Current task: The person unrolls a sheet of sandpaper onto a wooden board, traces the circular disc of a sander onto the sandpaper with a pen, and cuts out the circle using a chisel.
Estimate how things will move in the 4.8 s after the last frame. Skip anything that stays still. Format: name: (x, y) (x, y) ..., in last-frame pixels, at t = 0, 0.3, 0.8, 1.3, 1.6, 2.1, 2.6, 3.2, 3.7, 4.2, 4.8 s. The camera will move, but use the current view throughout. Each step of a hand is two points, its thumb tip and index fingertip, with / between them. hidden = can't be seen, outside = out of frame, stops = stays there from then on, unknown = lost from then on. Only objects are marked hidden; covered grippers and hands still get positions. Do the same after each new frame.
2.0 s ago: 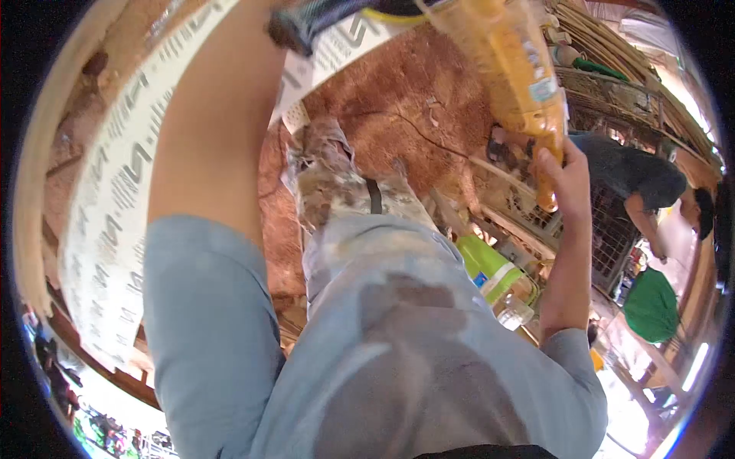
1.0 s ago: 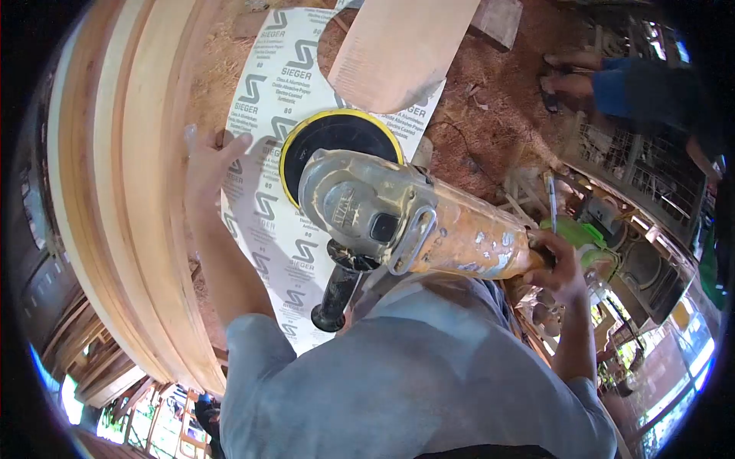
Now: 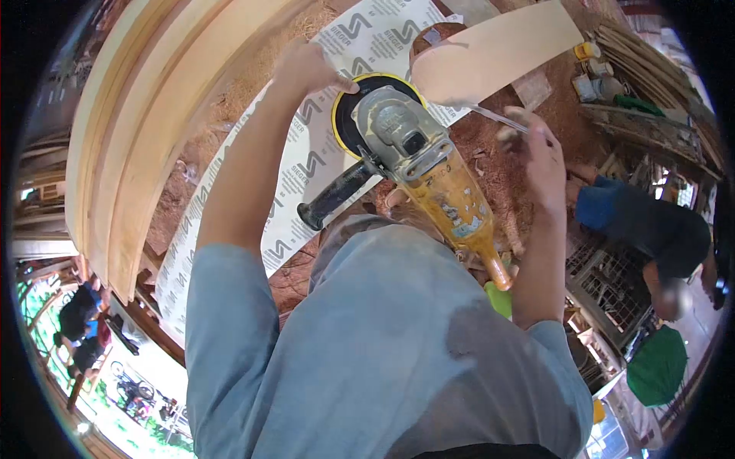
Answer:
orange disc sander: (427, 170) (431, 163) (429, 164) (428, 165) (427, 166) (428, 168) (427, 171) (424, 170) (418, 175) (414, 175) (410, 176)
gray ballpoint pen: (503, 119) (476, 101) (462, 77) (392, 31) (381, 49) (380, 51) (378, 52) (410, 53) (432, 68) (461, 90) (460, 115)
left hand: (350, 85)/(321, 60) (347, 89)/(321, 65) (346, 85)/(320, 64) (347, 87)/(320, 60) (347, 89)/(325, 59) (348, 88)/(322, 63) (348, 89)/(324, 60) (349, 86)/(324, 60) (351, 88)/(327, 69) (351, 86)/(332, 73) (350, 85)/(329, 76)
right hand: (526, 120)/(511, 107) (477, 86)/(468, 83) (462, 67)/(448, 52) (374, 44)/(370, 44) (365, 59)/(365, 56) (364, 58)/(363, 58) (366, 63)/(365, 60) (398, 60)/(398, 58) (422, 71)/(419, 69) (446, 90)/(443, 86) (449, 112)/(446, 106)

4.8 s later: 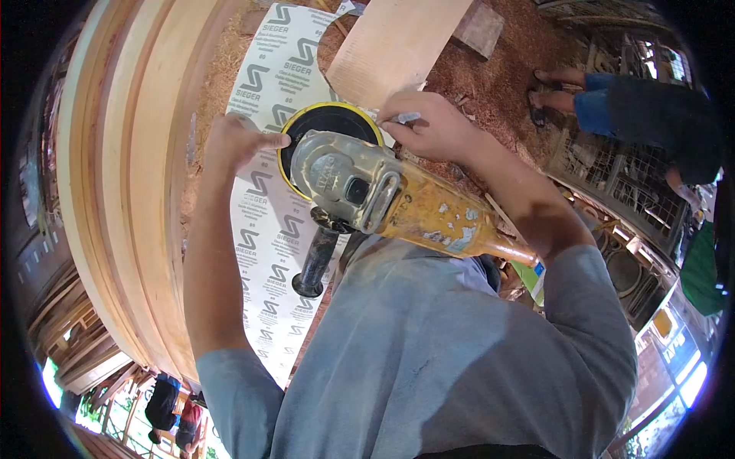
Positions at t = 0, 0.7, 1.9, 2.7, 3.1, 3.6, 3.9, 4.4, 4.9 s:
orange disc sander: (385, 197) (371, 198) (378, 171) (410, 168) (394, 182) (394, 191) (399, 205) (374, 147) (394, 179)
gray ballpoint pen: (402, 118) (423, 119) (393, 93) (246, 165) (253, 182) (255, 193) (273, 212) (279, 228) (384, 277)
left hand: (279, 140)/(255, 141) (283, 138)/(269, 123) (272, 132)/(241, 128) (263, 111)/(258, 101) (263, 126)/(250, 112) (276, 140)/(251, 114) (276, 145)/(251, 116) (279, 140)/(249, 110) (279, 140)/(244, 117)
right hand: (387, 123)/(382, 115) (412, 126)/(404, 118) (373, 106)/(363, 98) (240, 176)/(248, 161) (247, 190)/(254, 176) (254, 203)/(259, 191) (272, 218)/(271, 210) (277, 229)/(274, 220) (389, 287)/(379, 273)

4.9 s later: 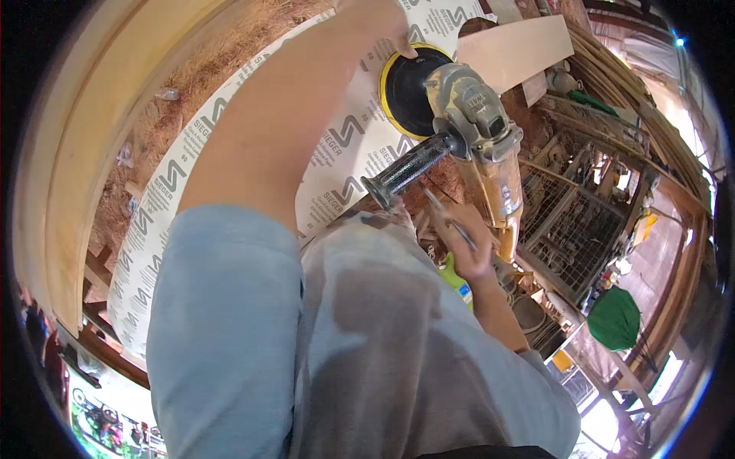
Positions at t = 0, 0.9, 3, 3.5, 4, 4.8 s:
orange disc sander: (485, 143) (487, 144) hidden hidden hidden (270, 115)
gray ballpoint pen: (450, 219) (391, 133) hidden hidden hidden (495, 199)
right hand: (451, 231)/(447, 215) (389, 168)/(395, 144) unknown

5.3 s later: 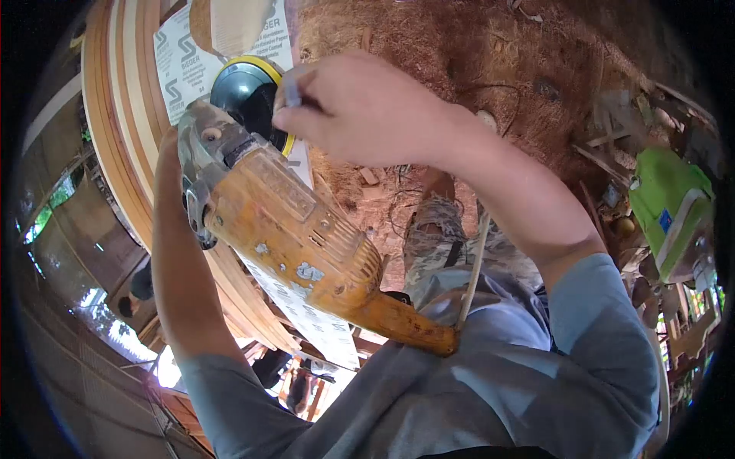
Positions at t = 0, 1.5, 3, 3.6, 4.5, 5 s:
orange disc sander: (266, 207) (289, 191) (297, 185) (305, 184) (304, 136) (275, 129)
gray ballpoint pen: (292, 94) (265, 84) (217, 45) (347, 112) (521, 255) (579, 164)
left hand: (186, 113)/(189, 121) (201, 116)/(203, 119) (201, 114)/(208, 115) (202, 119)/(208, 116) (182, 168)/(164, 164) (195, 248)/(210, 236)
right hand: (290, 117)/(300, 111) (267, 103)/(286, 94) (232, 42)/(255, 36) (198, 38)/(219, 28) (470, 303)/(508, 254) (552, 234)/(568, 176)

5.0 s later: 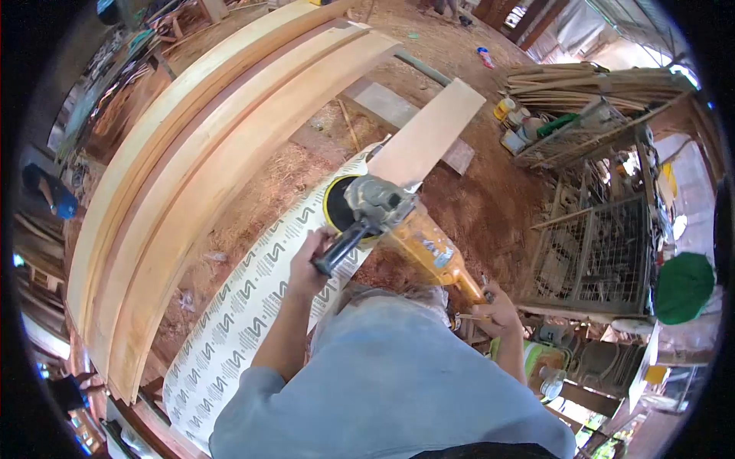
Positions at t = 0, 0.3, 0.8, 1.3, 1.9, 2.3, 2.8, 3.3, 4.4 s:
orange disc sander: (408, 227) (431, 205) (447, 161) (438, 154) (453, 138) (417, 111) stops
gray ballpoint pen: (485, 283) (501, 243) (519, 191) hidden hidden hidden hidden hidden (587, 275)
left hand: (311, 226)/(334, 232) (413, 198)/(426, 213) (457, 89)/(451, 98) (359, 63)/(351, 80) (244, 273)/(252, 281) (269, 180)/(273, 189) (344, 149)/(347, 155) (435, 129)/(431, 142) (586, 272)/(580, 269)
right hand: (473, 306)/(478, 291) (484, 283)/(473, 275) (502, 206)/(508, 201) (508, 204)/(500, 192) (502, 189)/(501, 183) (474, 155)/(479, 150) (516, 201)/(515, 197) (511, 299)/(509, 302) (590, 279)/(590, 276)

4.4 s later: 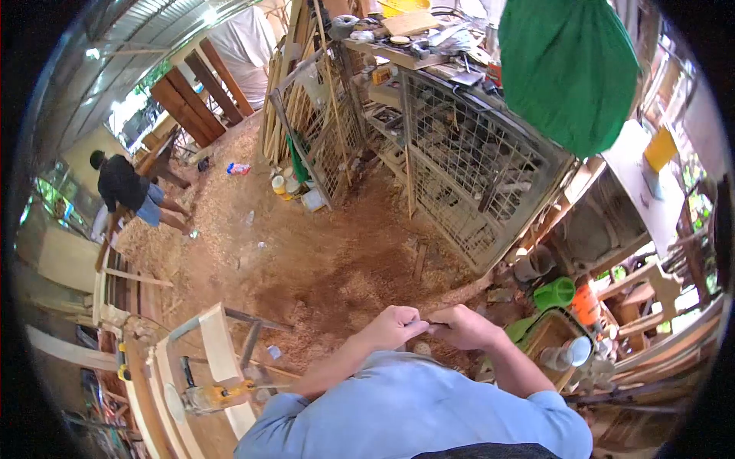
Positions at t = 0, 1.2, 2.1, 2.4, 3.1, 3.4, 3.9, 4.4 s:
gray ballpoint pen: (430, 324) (346, 117) (395, 81) (388, 81) (395, 119) hidden hidden hidden
left hand: (425, 323)/(416, 328) (332, 134)/(328, 141) (388, 83)/(383, 85) (389, 78)/(382, 80) (390, 92)/(389, 99) (381, 99)/(385, 105) (371, 81)/(370, 82) outside/(408, 6)
right hand: (434, 331)/(432, 324) (357, 94)/(342, 108) (401, 73)/(393, 78) (393, 79)/(396, 82) (392, 119)/(397, 120) (401, 209)/(406, 213) (389, 224)/(393, 229) (390, 237)/(393, 242)

